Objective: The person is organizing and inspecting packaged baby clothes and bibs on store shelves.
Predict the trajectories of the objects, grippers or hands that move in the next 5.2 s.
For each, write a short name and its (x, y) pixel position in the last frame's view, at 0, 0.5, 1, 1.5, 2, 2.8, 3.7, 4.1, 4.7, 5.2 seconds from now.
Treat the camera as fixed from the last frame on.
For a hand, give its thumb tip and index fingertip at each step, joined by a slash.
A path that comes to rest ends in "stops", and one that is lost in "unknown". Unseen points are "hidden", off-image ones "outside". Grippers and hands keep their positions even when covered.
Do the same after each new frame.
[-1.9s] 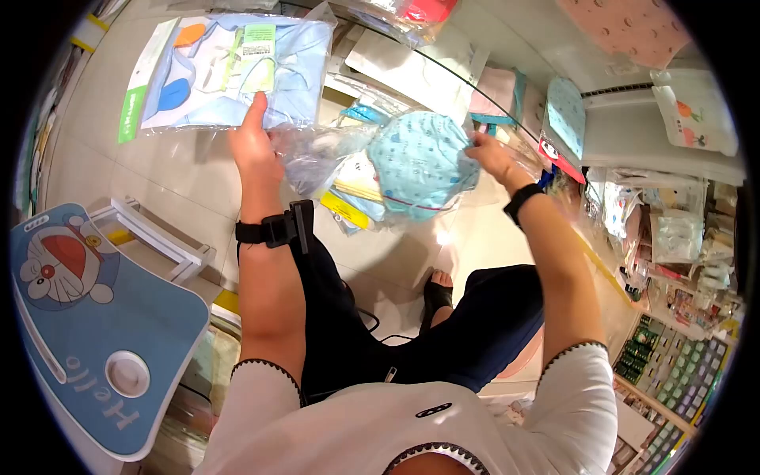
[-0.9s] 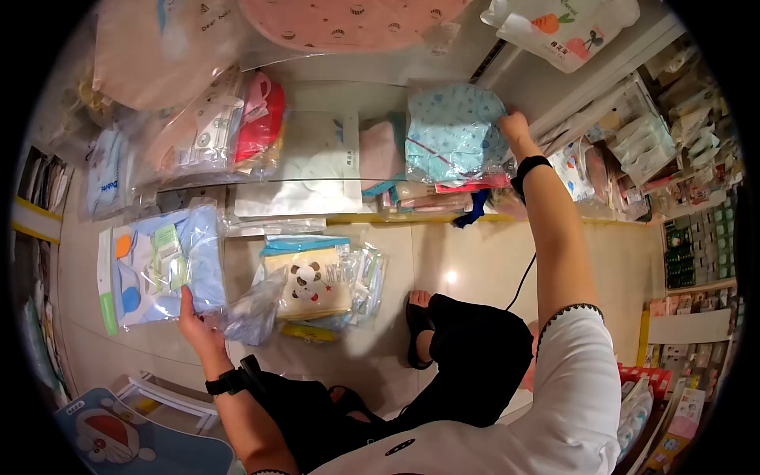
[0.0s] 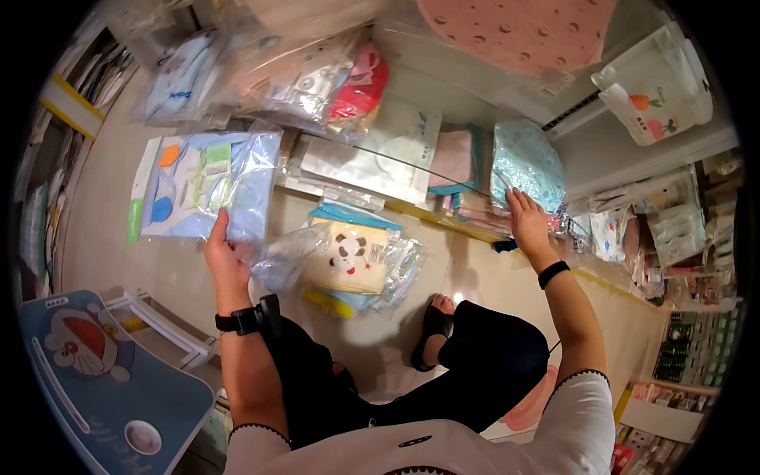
blue baby garment pack with green header: (207, 186) (173, 220) (176, 219) (177, 219) (168, 232) (162, 207) (172, 204) (176, 203) (179, 201) (172, 209)
round turquoise bib in clear bag: (527, 166) (513, 179) (513, 179) (513, 179) (513, 179) (513, 179) (513, 179) hidden hidden hidden
pale blue garment in clear bag: (285, 259) (255, 270) (256, 278) (260, 279) (252, 273) (239, 285) (532, 161) (513, 164) (519, 178) (518, 174)
yellow panda pouch with blue edge: (350, 252) (350, 252) (344, 267) (315, 300) (317, 308) stops
left hand: (222, 210)/(229, 205) (188, 237)/(197, 232) (191, 239)/(199, 232) (191, 240)/(200, 234) (181, 246)/(186, 243) (167, 255)/(182, 241) unknown
right hand: (517, 211)/(511, 191) (414, 243)/(399, 228) (373, 258)/(377, 246) (339, 304)/(340, 298) (338, 296)/(339, 280) (269, 299)/(253, 271) (562, 194)/(549, 186) (536, 201)/(530, 193) (527, 216)/(526, 213) (529, 216)/(528, 213)

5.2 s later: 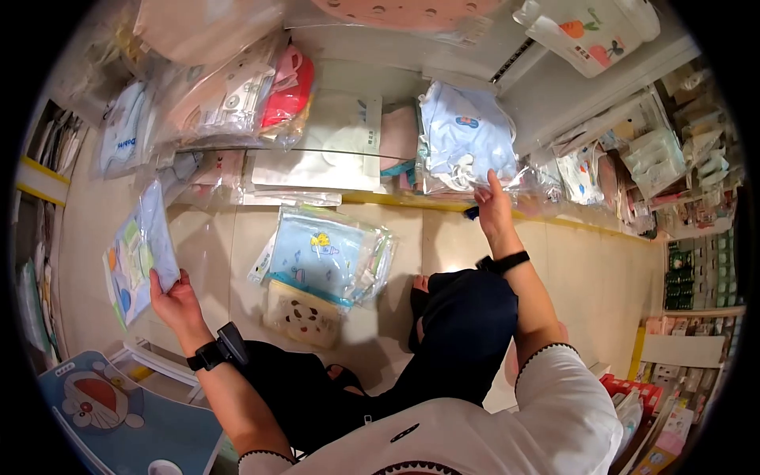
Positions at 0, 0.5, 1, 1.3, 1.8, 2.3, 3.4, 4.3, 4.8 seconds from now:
blue baby garment pack with green header: (139, 253) (150, 248) (166, 256) (170, 255) (176, 248) (169, 251) (184, 234) (217, 207) (307, 161)
blue cartoon cloth pack with yellow header: (317, 255) (317, 255) (317, 255) (306, 278) (307, 284) (306, 281) (319, 268) (384, 224) (519, 220)
left hand: (151, 273)/(153, 262) (160, 262)/(161, 254) (178, 266)/(180, 256) (179, 268)/(182, 257) (183, 260)/(187, 251) (180, 263)/(186, 252) (194, 252)/(203, 239) (227, 250)/(237, 231) (306, 197)/(322, 184)
right hand: (487, 176)/(487, 173) (436, 182)/(411, 162) (359, 249)/(344, 229) (323, 275)/(318, 262) (335, 253)/(330, 239) (322, 242)/(323, 233) (342, 234)/(339, 229) (441, 221)/(427, 215) (600, 214)/(579, 179)

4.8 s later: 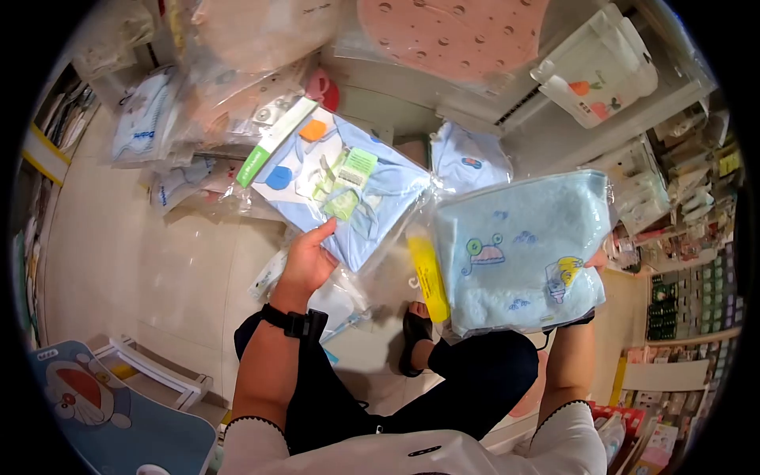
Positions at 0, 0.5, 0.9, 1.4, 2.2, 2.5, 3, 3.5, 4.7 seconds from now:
blue baby garment pack with green header: (336, 184) (375, 216) (347, 199) (383, 242) (338, 222) (360, 222) (360, 222) (334, 208) (328, 209)
blue cartoon cloth pack with yellow header: (520, 253) (468, 166) (432, 185) (399, 173) (394, 191) (421, 187) (426, 192) (377, 185) (372, 192)
left hand: (333, 218)/(346, 208) (376, 220)/(393, 213) (363, 223)/(377, 215) (382, 237)/(393, 235) (364, 249)/(369, 237) (375, 253)/(379, 235) (379, 257)/(383, 241) (373, 245)/(383, 230) (366, 249)/(369, 228)
right hand: (588, 249)/(572, 219) (535, 205)/(518, 189) (492, 207)/(478, 194) (445, 191)/(443, 180) (472, 201)/(466, 207) (503, 186)/(499, 185) (483, 219)/(495, 196) (422, 232)/(443, 202) (389, 229)/(397, 227)

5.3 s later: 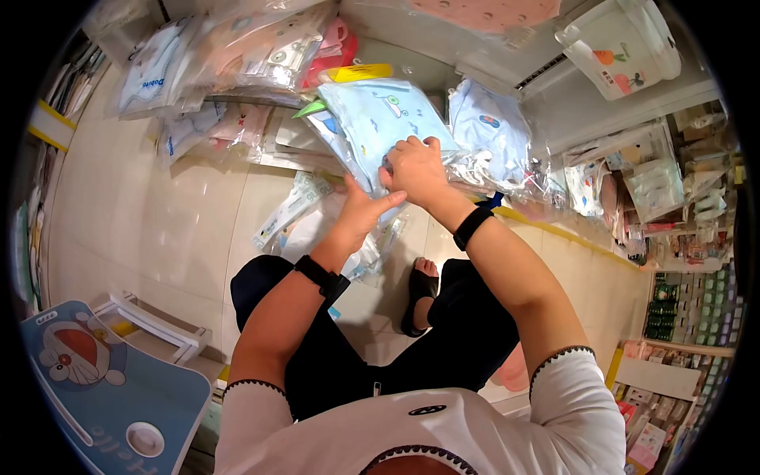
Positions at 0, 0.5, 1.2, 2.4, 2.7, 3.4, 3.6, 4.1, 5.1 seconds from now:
blue baby garment pack with green header: (338, 145) (331, 146) (332, 151) (332, 139) (376, 153) (317, 115) (318, 117) (320, 112) (460, 106)
blue cartoon cloth pack with yellow header: (382, 128) (385, 133) (388, 128) (388, 123) (420, 96) (397, 159) (402, 156) (395, 147) (507, 133)
left hand: (393, 188)/(373, 166) (353, 181)/(345, 166) (355, 178)/(353, 165) (381, 192)/(364, 167) (374, 191)/(367, 174) (383, 185)/(388, 175) (390, 184)/(393, 174) (405, 200)/(387, 174) (482, 159)/(466, 136)
right hand: (388, 170)/(397, 166) (451, 157)/(452, 156) (407, 180)/(394, 166) (407, 171)/(393, 159) (478, 129)/(468, 106) (442, 188)/(441, 182) (449, 181)/(447, 177) (436, 178)/(439, 175) (513, 165)/(505, 162)

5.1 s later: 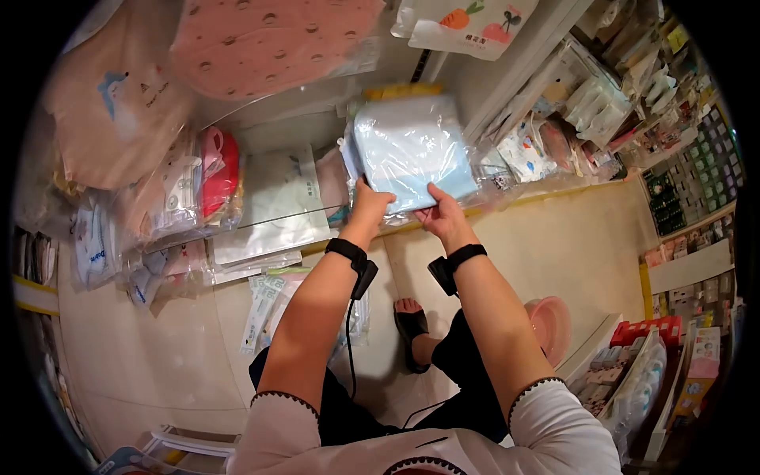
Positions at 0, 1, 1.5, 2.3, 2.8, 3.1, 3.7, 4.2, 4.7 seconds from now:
white cloth pack with pink lion face: (283, 309) (283, 309) (290, 335) (197, 305) (213, 336) (218, 331) (238, 319) (226, 261) (236, 303)
left hand: (394, 197)/(371, 178) (321, 229)/(309, 213) (195, 325)/(192, 314) (233, 333)/(223, 320) (188, 345)/(190, 332) (186, 347)/(188, 330) (192, 327)/(199, 312) (193, 320)/(202, 295) (191, 334)/(204, 307)
right hand: (430, 182)/(422, 182) (431, 197)/(428, 217) (321, 313)/(325, 291) (249, 332)/(239, 325) (237, 296)/(231, 282) (244, 285)/(244, 288) (244, 267)/(251, 276) (276, 230)/(273, 220) (269, 266)/(262, 256)

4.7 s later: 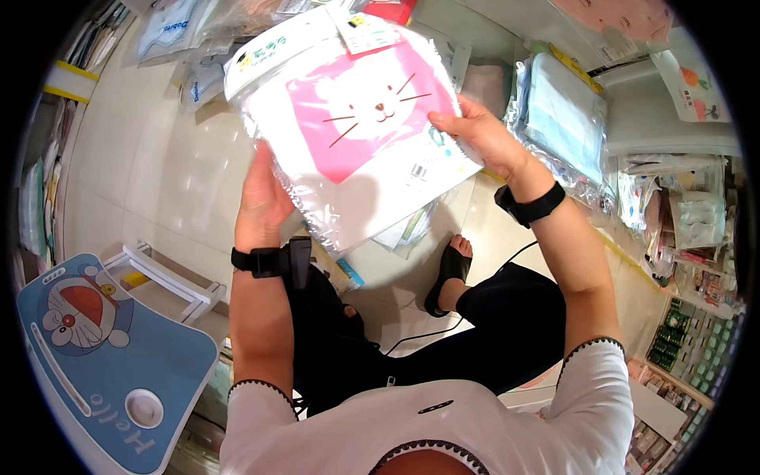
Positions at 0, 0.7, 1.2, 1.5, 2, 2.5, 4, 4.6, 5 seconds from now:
white cloth pack with pink lion face: (362, 128) (231, 134) (266, 116) (233, 133) (220, 158) (371, 99) hidden hidden hidden
white cloth pack with pink lion face: (392, 234) (371, 195) (413, 76) (321, 106) (308, 111) (444, 115) (473, 55) (463, 59) (463, 59)
pink bib pack with green border: hidden (425, 183) (425, 183) (425, 183) (425, 183) (425, 183) (425, 183) (425, 183) (369, 187)
left hand: (273, 133)/(301, 115) (185, 178)/(197, 156) (234, 148)/(236, 133) (265, 144)/(285, 130) (276, 171)/(262, 143) (388, 115)/(385, 99) (329, 110)/(334, 101) (292, 139)/(294, 130) (314, 157)/(311, 152)
right hand: (432, 115)/(418, 102) (407, 186)/(407, 173) (456, 125)/(427, 66) (345, 205)/(306, 173) (355, 225)/(341, 157) (494, 141)/(481, 122) (453, 95)/(451, 68) (404, 181)/(417, 162) (400, 185)/(404, 167)

